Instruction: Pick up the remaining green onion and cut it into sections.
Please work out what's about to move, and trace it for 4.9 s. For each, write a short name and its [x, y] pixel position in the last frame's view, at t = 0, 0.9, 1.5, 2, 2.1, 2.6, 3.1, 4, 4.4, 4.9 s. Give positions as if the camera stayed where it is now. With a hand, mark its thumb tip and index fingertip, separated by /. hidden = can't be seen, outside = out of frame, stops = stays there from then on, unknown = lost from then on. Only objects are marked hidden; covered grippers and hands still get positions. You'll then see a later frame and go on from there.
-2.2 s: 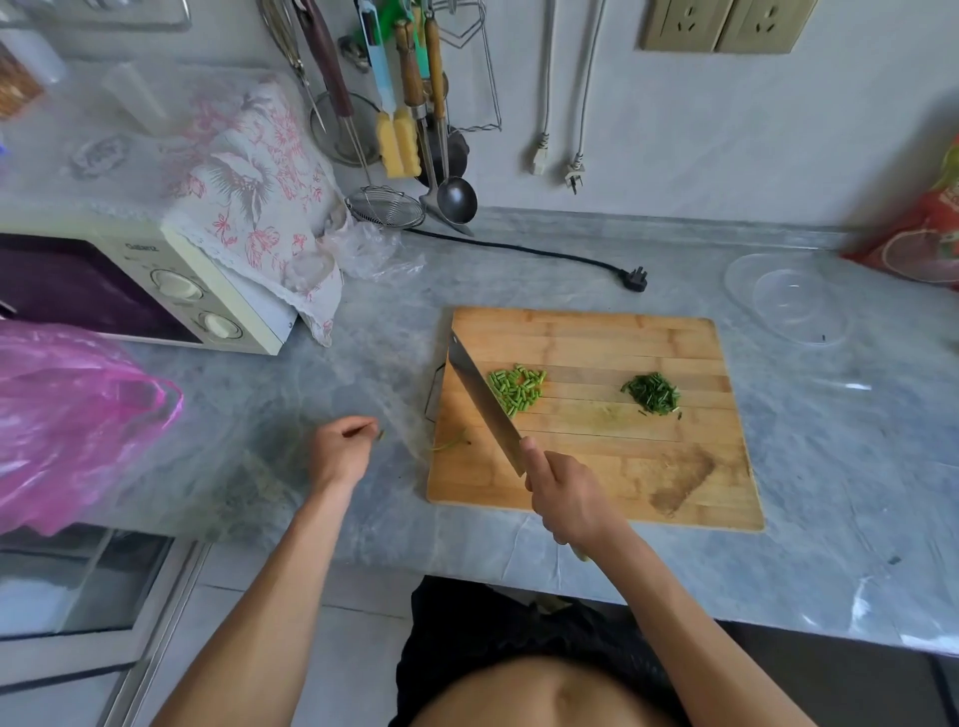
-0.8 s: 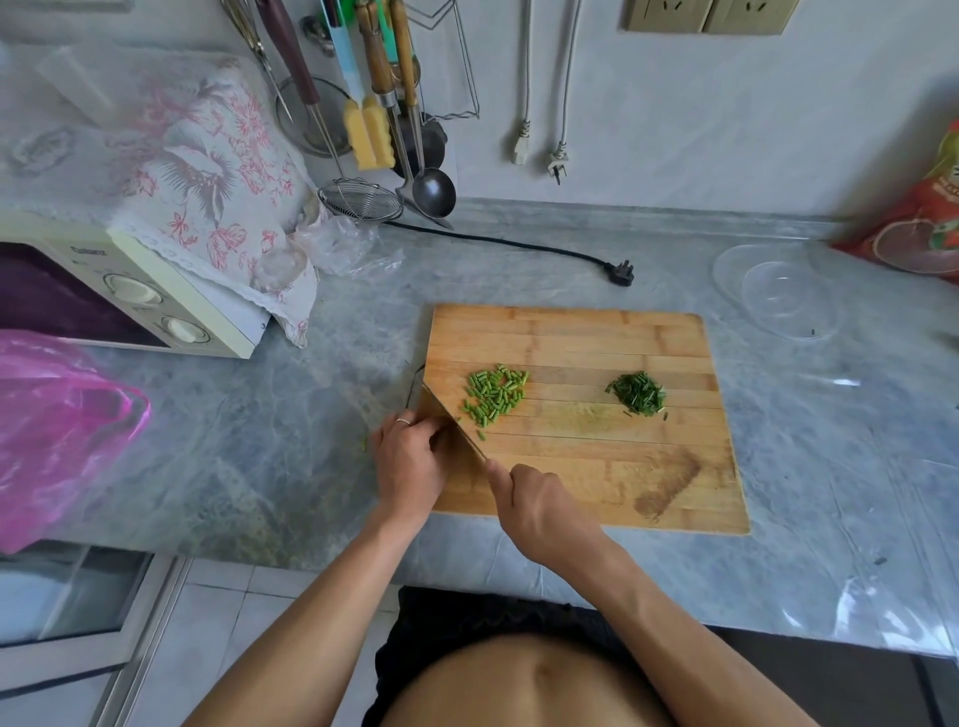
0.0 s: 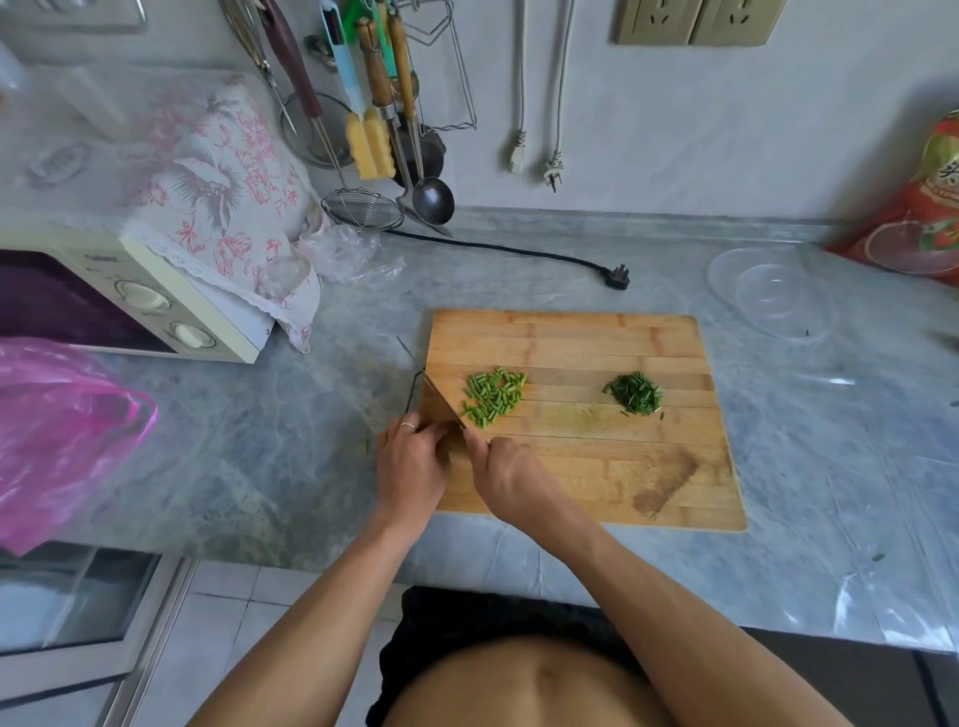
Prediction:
cleaver with blue handle: [447, 405] [454, 417] [438, 412] [471, 393] [472, 387] [500, 393] [466, 402] [479, 405] [506, 386] [561, 364]
green onion stalk piece: [448, 432] [440, 432] [445, 430] hidden hidden hidden [361, 440] stops
left hand: [435, 445]/[454, 433] [436, 436]/[443, 435] [435, 429]/[445, 441] [437, 439]/[441, 439] [435, 439]/[438, 436] [435, 434]/[438, 422] [352, 441]/[355, 440] [411, 442]/[420, 435] [458, 443]/[458, 431] [469, 416]/[468, 419]
right hand: [501, 425]/[492, 431] [480, 443]/[494, 486] [509, 440]/[486, 432] [492, 405]/[492, 460] [502, 402]/[504, 461] [530, 414]/[537, 471] [496, 424]/[518, 479] [518, 409]/[527, 463] [545, 399]/[547, 454] [597, 387]/[591, 444]

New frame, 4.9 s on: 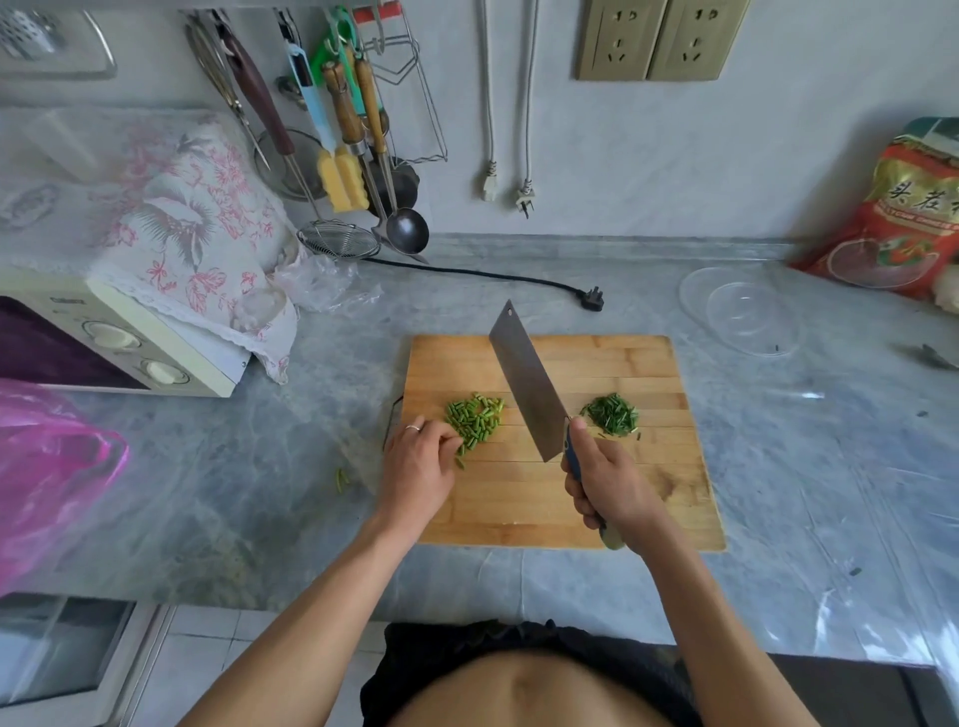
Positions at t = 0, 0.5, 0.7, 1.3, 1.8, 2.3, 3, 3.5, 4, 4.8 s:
cleaver with blue handle: [536, 391] [672, 385] [671, 391] [642, 398] [574, 409] [584, 398] [533, 395] [535, 388] [524, 395] [512, 428]
left hand: [450, 443]/[449, 447] [584, 398]/[588, 400] [580, 404]/[580, 405] [543, 397]/[551, 411] [462, 435]/[475, 428] [467, 421]/[472, 411] [509, 432]/[457, 383] [503, 413]/[500, 395] [473, 395]/[474, 380] [452, 480]/[461, 466]
right hand: [572, 413]/[569, 470] [687, 418]/[677, 479] [686, 422]/[673, 482] [660, 428]/[652, 486] [596, 427]/[583, 478] [595, 424]/[579, 478] [547, 438]/[559, 484] [553, 430]/[557, 477] [543, 432]/[547, 488] [534, 488]/[561, 512]

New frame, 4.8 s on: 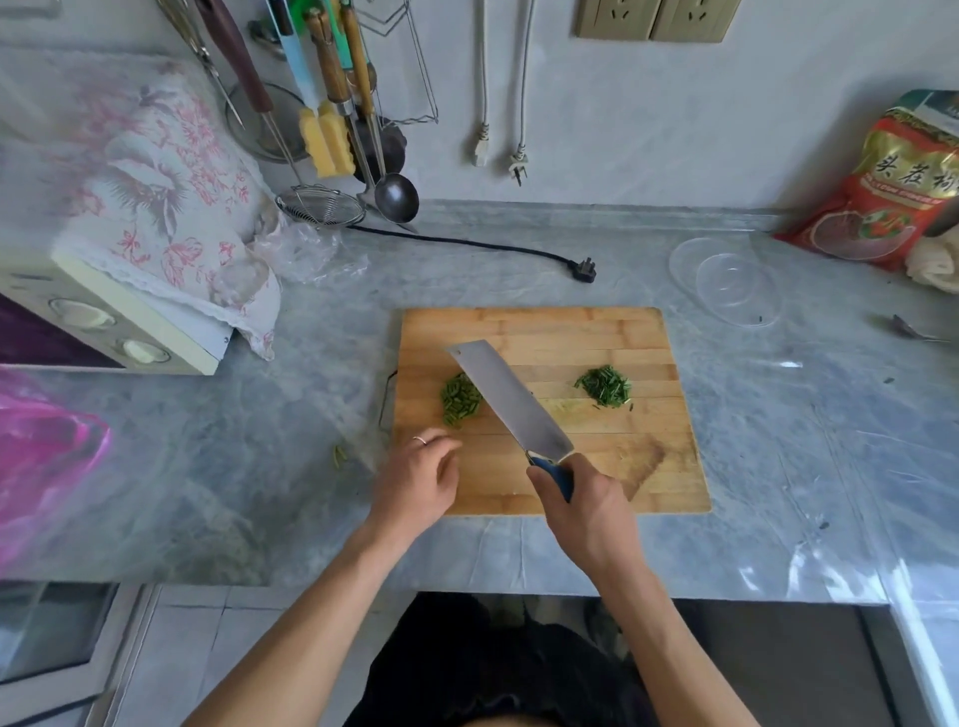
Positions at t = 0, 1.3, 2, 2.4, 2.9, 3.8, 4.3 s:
cleaver with blue handle: [518, 411] [605, 467] [736, 432] [759, 419] [755, 402] [728, 407] [728, 407]
left hand: [452, 458]/[460, 444] [596, 412]/[599, 415] [601, 391]/[606, 385] [629, 378]/[622, 408] [643, 419]/[654, 417] [342, 482]/[326, 470] [339, 459]/[343, 464]
right hand: [535, 466]/[561, 488] [630, 551]/[669, 537] [740, 489]/[757, 510] [753, 479]/[765, 497] [734, 459]/[743, 457] [450, 483]/[461, 480] [447, 486]/[456, 488]

